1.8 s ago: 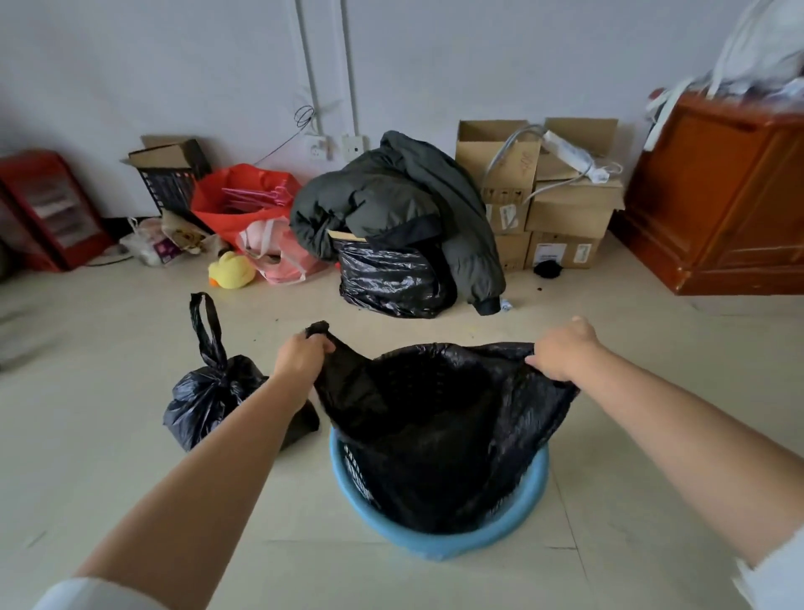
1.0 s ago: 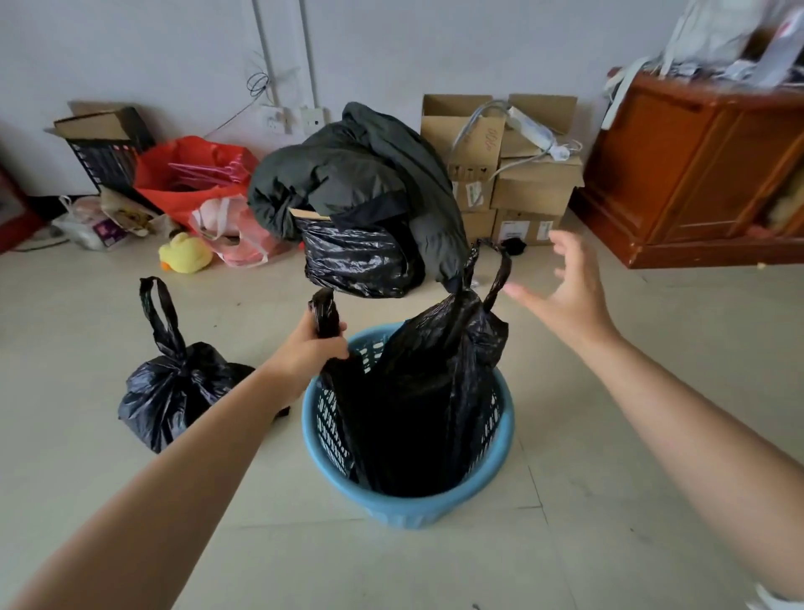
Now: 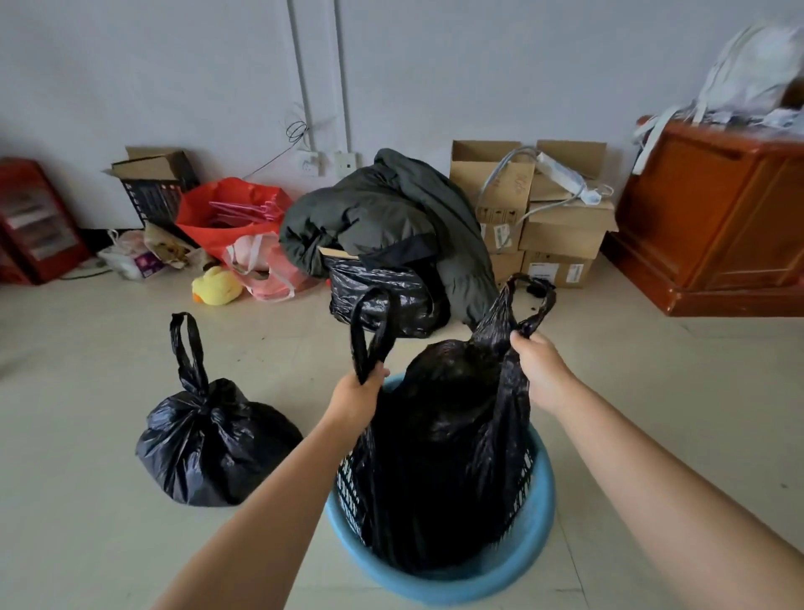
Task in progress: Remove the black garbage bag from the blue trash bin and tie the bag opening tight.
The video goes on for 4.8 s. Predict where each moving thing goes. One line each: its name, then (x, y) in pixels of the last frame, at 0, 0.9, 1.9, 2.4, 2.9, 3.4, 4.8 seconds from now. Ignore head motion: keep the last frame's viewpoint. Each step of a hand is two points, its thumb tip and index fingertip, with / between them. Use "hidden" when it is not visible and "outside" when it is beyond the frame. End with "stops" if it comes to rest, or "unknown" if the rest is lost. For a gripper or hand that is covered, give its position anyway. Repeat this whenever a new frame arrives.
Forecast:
black garbage bag: (442, 459) outside outside outside outside outside outside
left hand: (380, 361)/(394, 376) outside outside outside outside outside outside
right hand: (507, 333)/(501, 336) (76, 346)/(79, 331) (58, 471)/(28, 499) (75, 554)/(46, 571) outside (44, 602)/outside (65, 571)/(57, 573)

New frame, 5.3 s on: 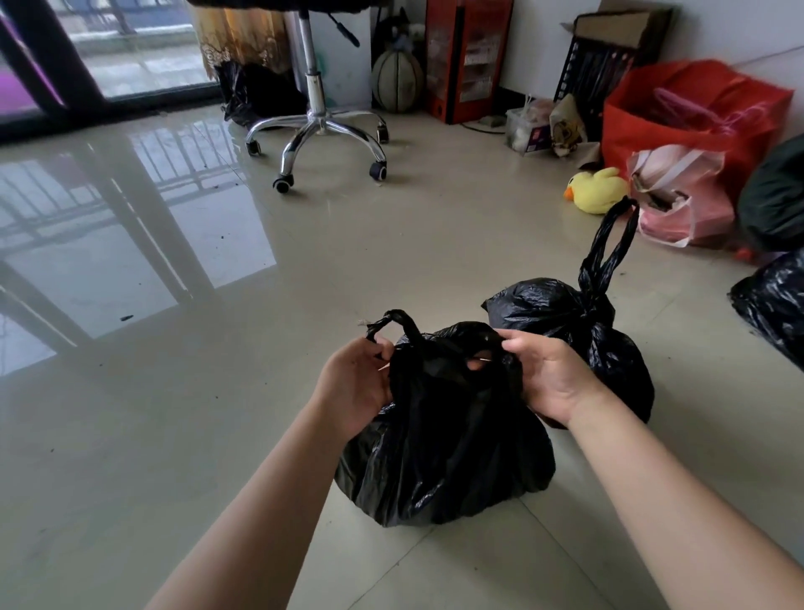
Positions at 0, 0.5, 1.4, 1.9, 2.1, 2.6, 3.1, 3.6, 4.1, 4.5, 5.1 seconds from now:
black garbage bag: (445, 434) (452, 421) (437, 486) (422, 490) (415, 498) (394, 497) (408, 522) (405, 529) (413, 526) (412, 518) (395, 531)
left hand: (381, 349)/(385, 359) (386, 325)/(382, 344) (318, 413)/(308, 421) (330, 407)/(307, 413) (321, 410)/(281, 461) (307, 402)/(300, 419) (381, 394)/(388, 366) (418, 435)/(410, 424) (423, 422)/(399, 445) (414, 420)/(412, 436) (393, 403)/(390, 433)
right hand: (490, 351)/(472, 342) (512, 306)/(523, 294) (512, 385)/(542, 406) (457, 438)/(487, 449) (455, 440)/(509, 461) (439, 487)/(481, 479) (461, 438)/(465, 436) (496, 426)/(508, 441) (510, 349)/(500, 350) (460, 399)/(423, 352) (500, 372)/(497, 391)

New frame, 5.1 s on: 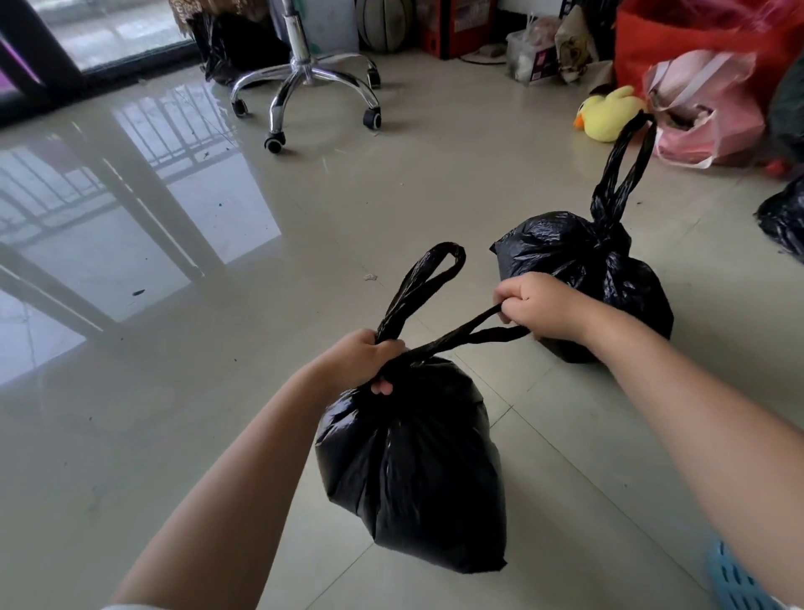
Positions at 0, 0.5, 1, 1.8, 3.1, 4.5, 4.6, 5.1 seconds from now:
black garbage bag: (415, 463) (440, 446) (452, 392) (485, 465) (486, 462) (458, 492) (459, 490) (480, 465)
left hand: (404, 345)/(404, 374) (401, 356)/(423, 362) (420, 372)/(401, 361) (447, 386)/(455, 369) (409, 381)/(419, 375) (354, 401)/(351, 408) (361, 391)/(355, 400) (398, 314)/(406, 297)
right hand: (511, 305)/(507, 322) (453, 380)/(496, 405) (503, 405)/(515, 427) (485, 393)/(486, 402) (475, 370)/(484, 389) (469, 435)/(469, 436) (469, 427)/(469, 428) (533, 369)/(518, 370)

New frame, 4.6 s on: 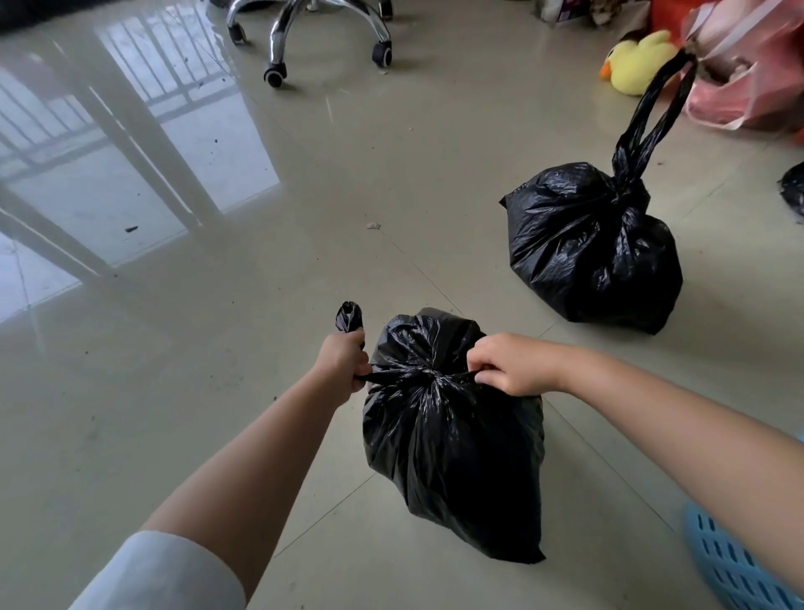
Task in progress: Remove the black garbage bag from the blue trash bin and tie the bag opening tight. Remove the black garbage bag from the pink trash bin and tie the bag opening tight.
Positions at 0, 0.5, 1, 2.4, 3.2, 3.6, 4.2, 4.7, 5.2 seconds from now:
black garbage bag: (455, 434) (467, 420) (444, 402) (254, 60) hidden hidden hidden hidden hidden
left hand: (361, 336)/(356, 343) (404, 255)/(414, 238) (508, 145)/(512, 156) unknown
right hand: (468, 375)/(468, 377) (538, 321)/(522, 323) (636, 150)/(689, 140) unknown

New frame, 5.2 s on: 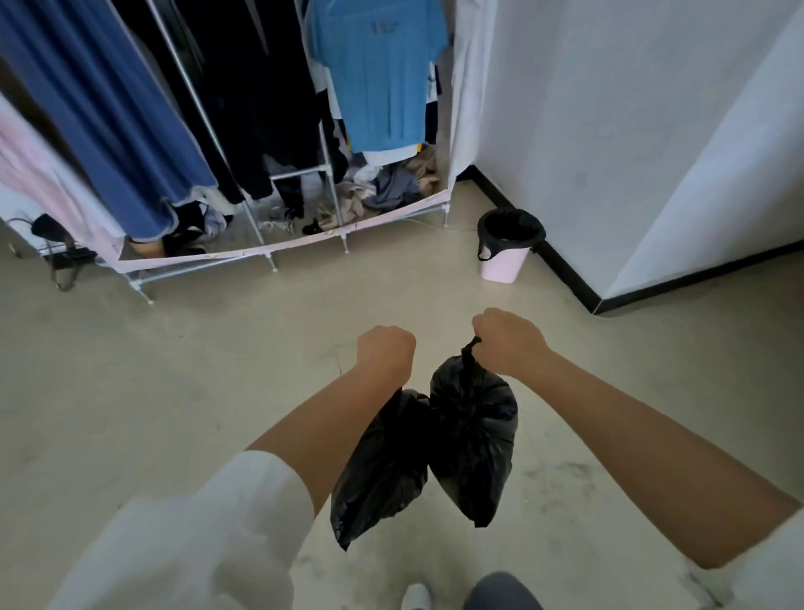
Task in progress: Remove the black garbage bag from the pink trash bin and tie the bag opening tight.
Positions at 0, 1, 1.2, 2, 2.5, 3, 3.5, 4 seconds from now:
black garbage bag: (383, 468) (424, 276) (412, 269) (390, 266) stops
knotted black garbage bag: (472, 434) (451, 245) (433, 242) (417, 243) stops
left hand: (379, 357)/(392, 367) (416, 187)/(415, 191) (403, 194)/(400, 198) (417, 216)/(412, 216) (470, 201)/(462, 200) (513, 239)/(504, 236) (511, 246)/(504, 250) (505, 237)/(501, 240)
right hand: (482, 339)/(486, 340) (451, 178)/(450, 181) (440, 186)/(439, 190) (430, 206)/(426, 205) (486, 189)/(482, 187) (534, 241)/(533, 239) (517, 252)/(521, 244) (514, 242)/(519, 240)

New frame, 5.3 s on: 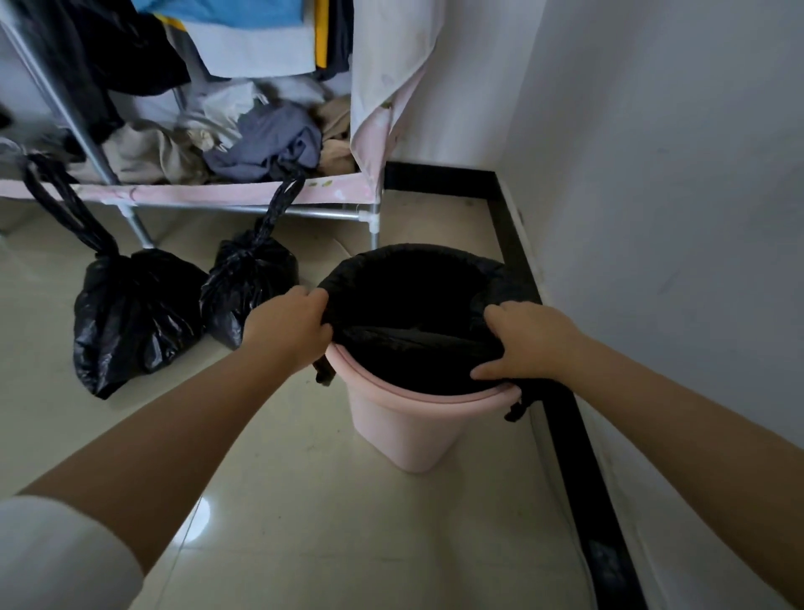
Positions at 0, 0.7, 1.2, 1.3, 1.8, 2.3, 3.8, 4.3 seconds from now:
black garbage bag with scraps: (425, 317) (428, 316) (444, 317) (437, 317) (433, 317) (417, 319) (303, 147) outside
left hand: (328, 315)/(316, 307) (314, 306)/(323, 278) (343, 247)/(333, 268) (327, 247)/(328, 240) (348, 275)/(320, 300) (284, 227)/(291, 220) outside outside
right hand: (470, 372)/(491, 338) (553, 266)/(547, 270) (601, 249)/(592, 250) (582, 224)/(568, 233) (529, 255)/(553, 244) (535, 161)/(518, 191) outside outside

